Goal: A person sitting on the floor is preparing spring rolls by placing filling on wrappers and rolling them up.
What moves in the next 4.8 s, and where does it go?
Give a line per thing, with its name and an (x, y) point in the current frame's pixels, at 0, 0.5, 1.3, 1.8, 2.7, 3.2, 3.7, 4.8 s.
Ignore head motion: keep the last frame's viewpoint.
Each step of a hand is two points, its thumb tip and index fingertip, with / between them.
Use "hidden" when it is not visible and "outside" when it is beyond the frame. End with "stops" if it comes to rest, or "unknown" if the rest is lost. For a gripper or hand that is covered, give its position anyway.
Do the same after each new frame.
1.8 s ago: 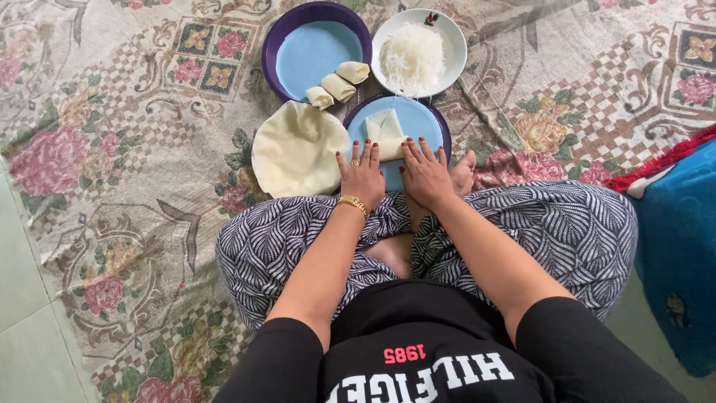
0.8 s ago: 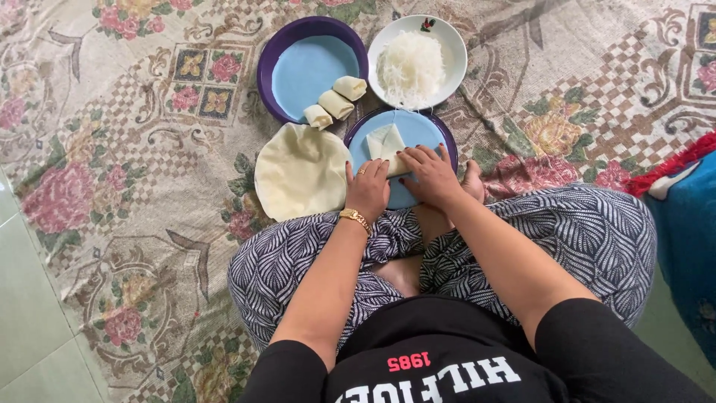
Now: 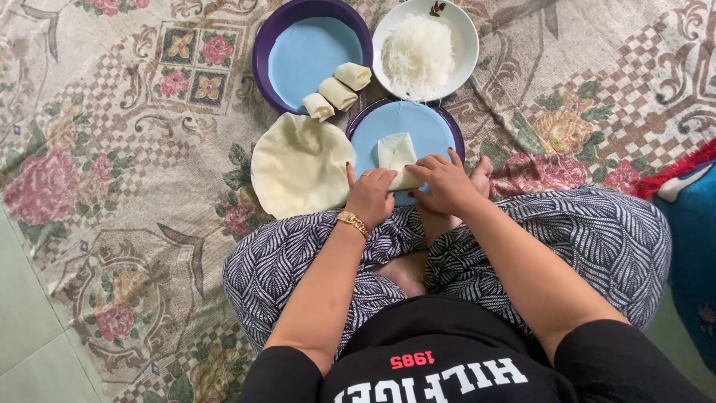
left hand: (389, 196)/(396, 173) (384, 176)/(384, 166) (382, 165)/(380, 149) (389, 162)/(389, 158) (383, 155)/(389, 147) (388, 165)/(392, 158) (391, 172)/(393, 170) (385, 155)/(388, 148)
right hand: (415, 194)/(410, 169) (415, 169)/(412, 159) (416, 154)/(416, 135) (420, 156)/(420, 152) (423, 151)/(413, 144) (416, 155)/(408, 148) (423, 166)/(411, 163) (418, 150)/(406, 144)

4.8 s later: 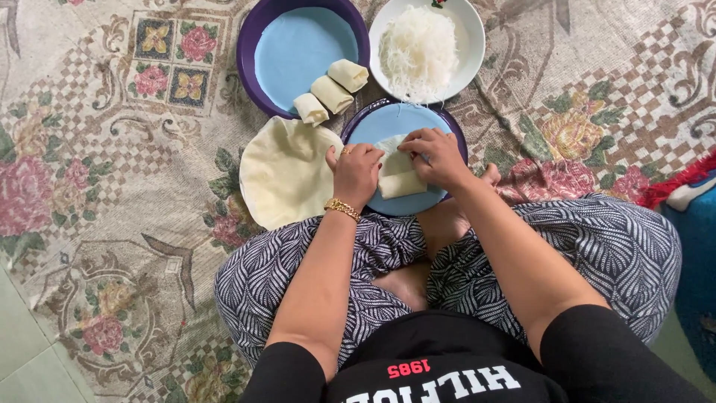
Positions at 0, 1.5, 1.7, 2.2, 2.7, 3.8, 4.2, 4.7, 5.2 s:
left hand: (380, 162)/(383, 155) (392, 190)/(391, 182) (391, 187)/(390, 177) (376, 174)/(387, 176) (374, 166)/(388, 163) (381, 176)/(387, 171) (384, 171)/(387, 163) (380, 175)/(388, 174) (373, 167)/(384, 163)
right hand: (412, 157)/(401, 151) (409, 182)/(405, 174) (409, 179)/(405, 172) (420, 168)/(406, 173) (431, 157)/(409, 155) (402, 164)/(400, 166) (408, 155)/(404, 156) (412, 165)/(407, 168) (418, 157)/(410, 155)

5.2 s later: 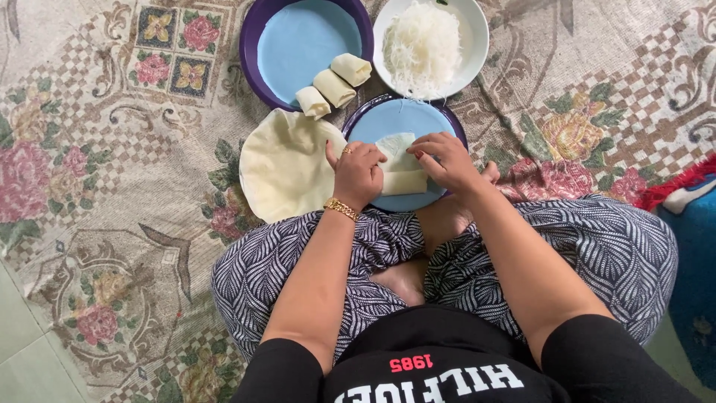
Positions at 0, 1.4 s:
left hand: (375, 164)/(385, 161) (383, 182)/(384, 172)

